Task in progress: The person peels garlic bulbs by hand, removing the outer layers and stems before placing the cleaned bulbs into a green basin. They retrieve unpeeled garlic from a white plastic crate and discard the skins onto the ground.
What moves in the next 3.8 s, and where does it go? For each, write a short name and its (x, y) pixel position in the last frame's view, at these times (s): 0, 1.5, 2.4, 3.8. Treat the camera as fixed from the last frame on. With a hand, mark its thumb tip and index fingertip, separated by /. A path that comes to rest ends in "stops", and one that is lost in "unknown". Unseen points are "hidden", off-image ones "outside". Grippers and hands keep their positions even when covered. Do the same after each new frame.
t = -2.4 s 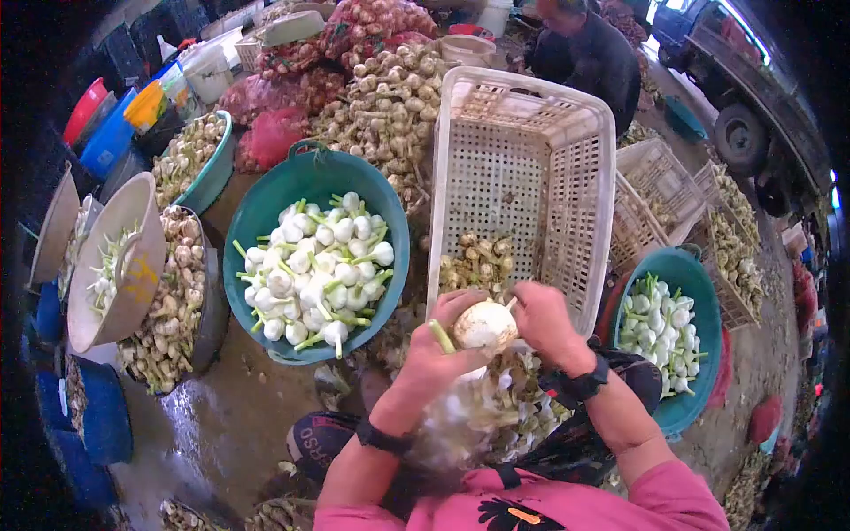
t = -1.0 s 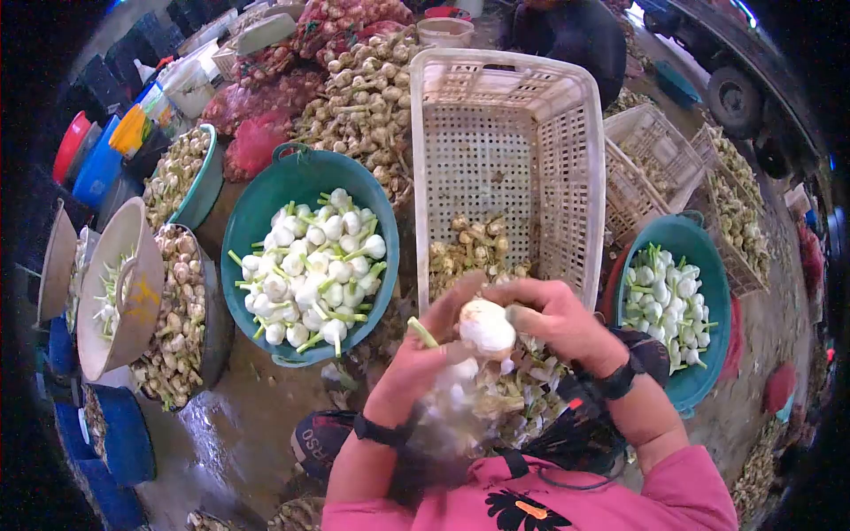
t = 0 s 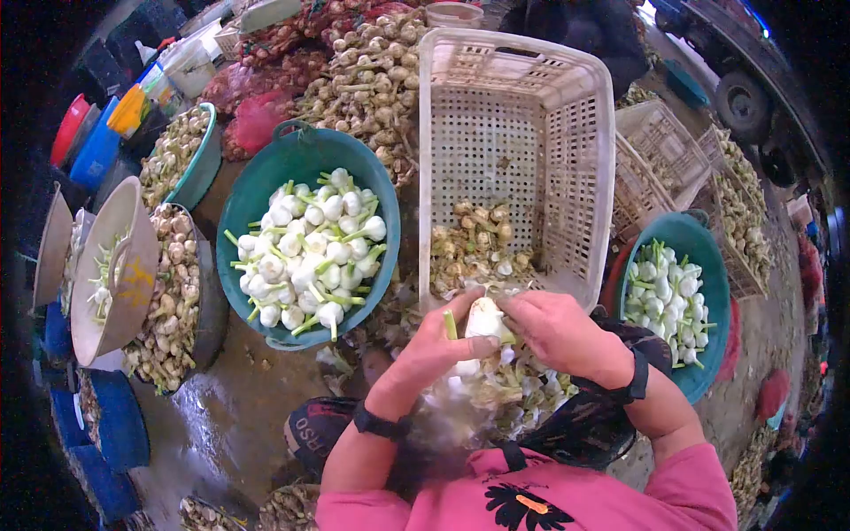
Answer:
peeled garlic bulb with long green stem: (466, 365) (455, 342) (470, 355) (474, 339)
large white garlic bulb: (485, 323) (461, 297) (481, 314) hidden
left hand: (497, 345)/(481, 292) (441, 290)/(468, 288) (474, 315)/(482, 298) (480, 303)/(480, 301)
right hand: (518, 330)/(503, 307) (512, 340)/(513, 336) (512, 289)/(506, 286) (470, 247)/(472, 245)

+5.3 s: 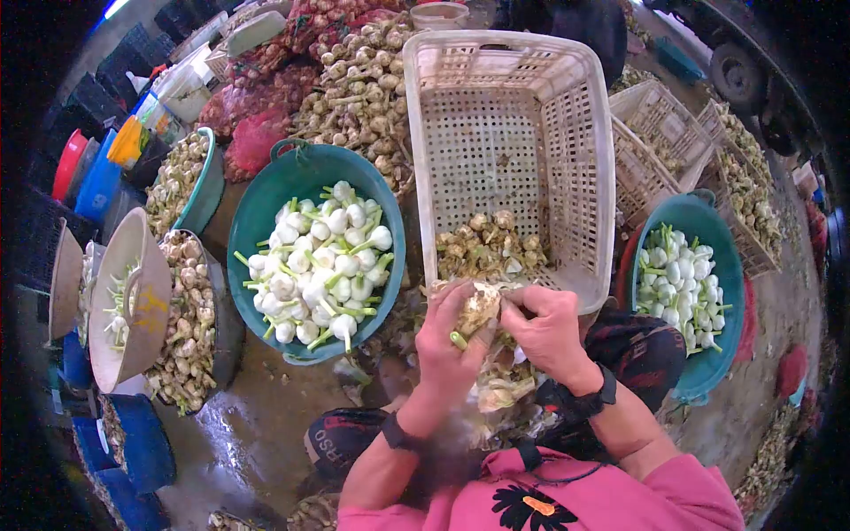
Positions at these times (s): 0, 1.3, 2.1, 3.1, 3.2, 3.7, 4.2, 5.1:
peeled garlic bulb with long green stem: (461, 344) (479, 345) (476, 348) (497, 370) (484, 356) (468, 339) (449, 329) (444, 355)
garlic bulb with short green stem: (478, 308) (501, 294) (501, 303) (293, 228) hidden hidden hidden hidden
garlic bulb with thick green stem: hidden hidden hidden hidden hidden (498, 214) (443, 287) (453, 306)
left hand: (487, 322)/(468, 285) (506, 332)/(501, 298) (485, 319)/(487, 308) (510, 371)/(499, 342) (508, 355)/(497, 331) (494, 324)/(491, 317) (450, 292)/(431, 268) (443, 315)/(446, 277)
right hand: (509, 305)/(510, 298) (513, 321)/(513, 334) (528, 324)/(527, 292) (464, 143)/(451, 144) (498, 158)/(494, 165) (496, 210)/(504, 207) (468, 272)/(459, 260) (518, 294)/(514, 279)

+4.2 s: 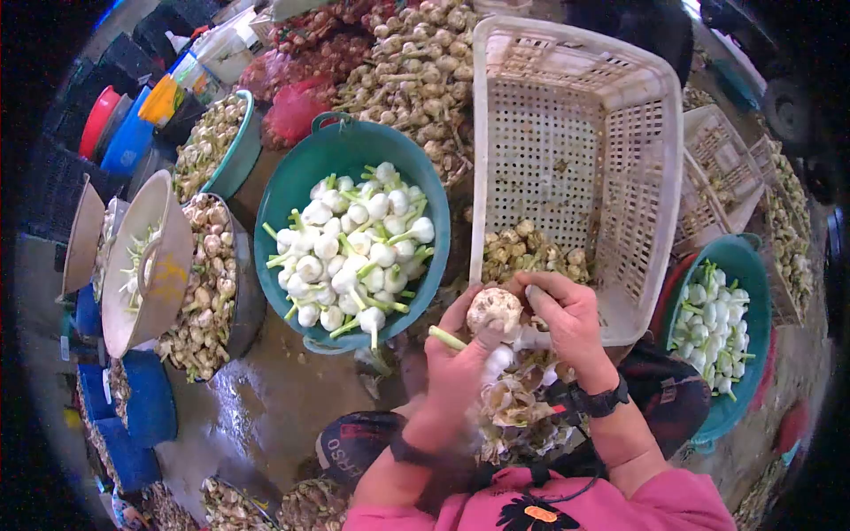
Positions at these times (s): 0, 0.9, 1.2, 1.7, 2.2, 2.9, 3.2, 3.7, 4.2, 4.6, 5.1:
peeled garlic bulb with long green stem: (494, 360) (485, 390) (501, 387) (500, 390) (493, 365) (493, 365) (493, 365) (503, 408) (505, 396) (507, 399) (509, 386)
garlic bulb with thick green stem: (494, 313) (505, 340) (509, 339) (506, 342) (528, 332) (524, 358) (536, 346) (529, 375) (532, 345) (538, 357) (520, 332)
left hand: (502, 322)/(483, 287) (494, 351)/(500, 305) (508, 341)/(512, 299) (509, 347)/(514, 300) (537, 359)/(513, 303) (534, 372)/(532, 323) (534, 370)/(531, 325) (525, 399)/(540, 334) (535, 366)/(531, 326) (540, 380)/(540, 339) (517, 334)/(525, 321)
right hand: (525, 302)/(515, 285) (565, 324)/(564, 306) (541, 354)/(535, 333) (558, 326)/(551, 315) (546, 345)/(539, 321) (550, 368)/(563, 363) (563, 334)/(569, 332) (582, 346)/(566, 342) (569, 361)/(563, 343) (567, 355)/(566, 348) (564, 329)/(548, 323)

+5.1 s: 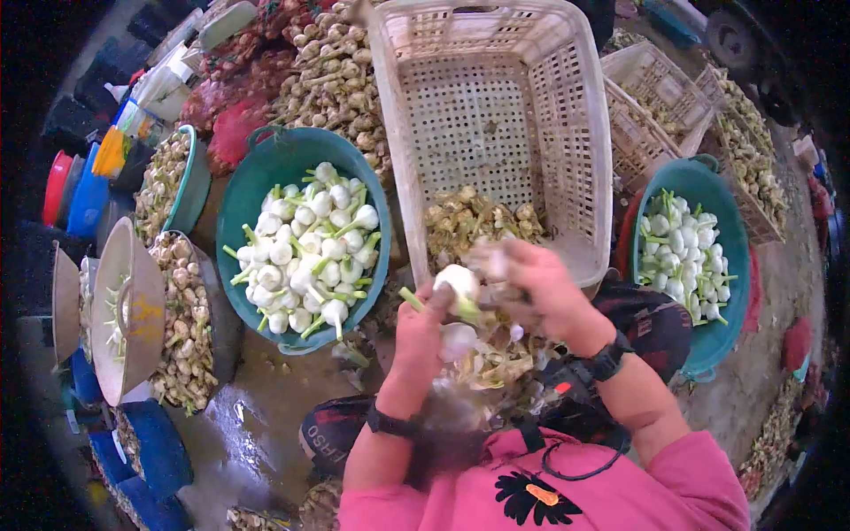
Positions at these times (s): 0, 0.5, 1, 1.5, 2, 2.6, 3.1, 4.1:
peeled garlic bulb with long green stem: (457, 341) (444, 341) (461, 342) (450, 339) (423, 334) (468, 353) stops
garlic bulb with thick green stem: (456, 285) (448, 292) (470, 300) (469, 298) (463, 299) (482, 293) (472, 299) (567, 250)
left hand: (451, 287)/(461, 274) (441, 284)/(457, 286) (457, 287)/(475, 285) (466, 312)/(468, 286) (418, 299)/(418, 288) (486, 314)/(480, 281) (476, 307)/(469, 283) (454, 294)/(474, 294)
right hand: (497, 273)/(482, 271) (476, 310)/(465, 291) (488, 292)/(484, 297) (485, 292)/(495, 291) (519, 336)/(532, 333) (491, 300)/(487, 272) (490, 278)/(483, 271) (567, 276)/(563, 236)

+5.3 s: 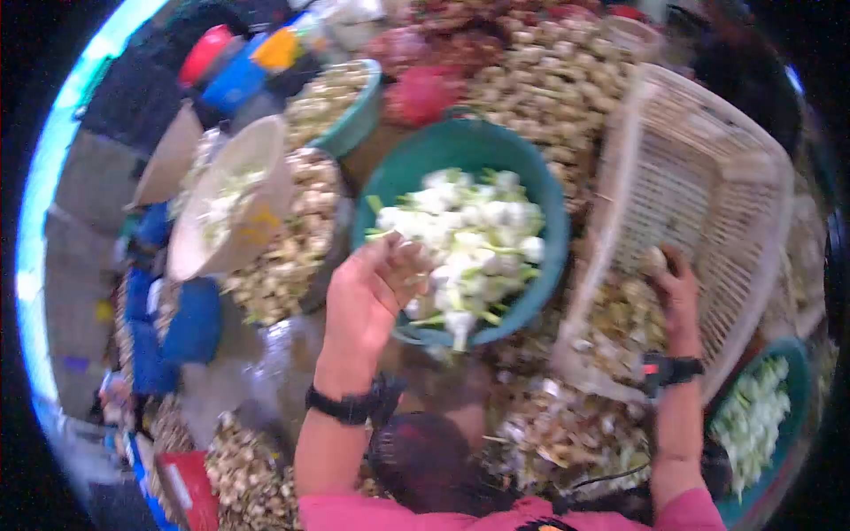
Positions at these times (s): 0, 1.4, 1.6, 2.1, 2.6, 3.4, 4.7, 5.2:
garlic bulb with slender stem: (655, 262) (594, 398) (599, 386) (597, 405) (594, 406) (603, 430) (586, 367) (576, 398)
left hand: (375, 246)/(394, 243) (591, 413)/(602, 380) (593, 424)/(606, 385) (600, 422)/(617, 369) (597, 437)/(610, 382) (596, 426)/(600, 420) (555, 339)/(570, 337) (583, 356)/(592, 355)
right hand: (651, 272)/(657, 251) (612, 413)/(620, 410) (641, 376)/(646, 382) (615, 426)/(620, 403) (613, 426)/(618, 415) (617, 446)/(609, 451) (614, 384)/(617, 380) (651, 300)/(653, 313)

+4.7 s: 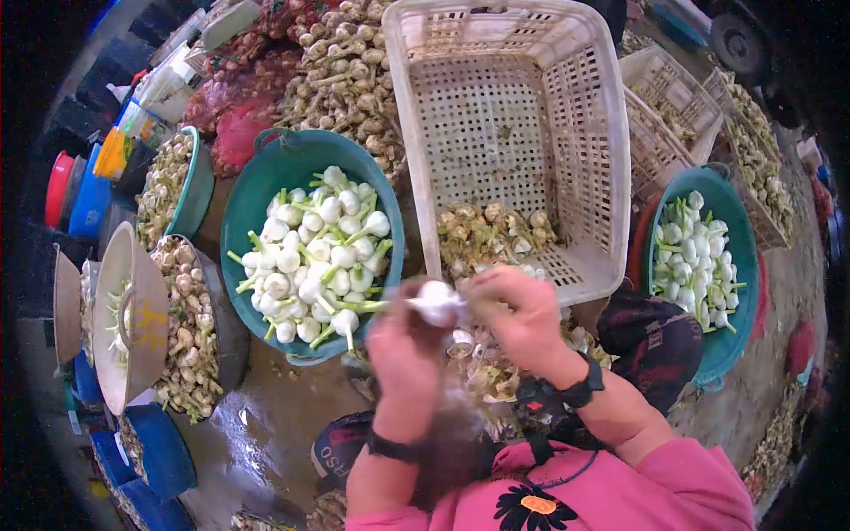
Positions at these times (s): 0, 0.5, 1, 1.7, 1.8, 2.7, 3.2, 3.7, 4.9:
garlic bulb with slender stem: (437, 303) (446, 337) (454, 334) (440, 347) (445, 347) (442, 340) (450, 383) (462, 372) (465, 353)
garlic bulb with brownish skin: hidden (522, 210) (490, 225) (473, 313) (473, 314) (488, 320) (490, 349) (484, 324) (495, 347)
left hand: (391, 293)/(410, 284) (429, 294)/(442, 288) (443, 289)/(443, 278) (485, 331)/(463, 288) (485, 329)/(461, 289) (478, 332)/(471, 306) (464, 346)/(476, 313) (482, 341)/(481, 298) (496, 369)/(491, 299)
right hand: (475, 304)/(475, 299) (510, 209)/(521, 219) (502, 244)/(502, 231) (493, 318)/(489, 293) (494, 312)/(494, 295) (512, 309)/(523, 304) (539, 295)/(520, 287) (526, 334)/(508, 312) (522, 344)/(524, 336)

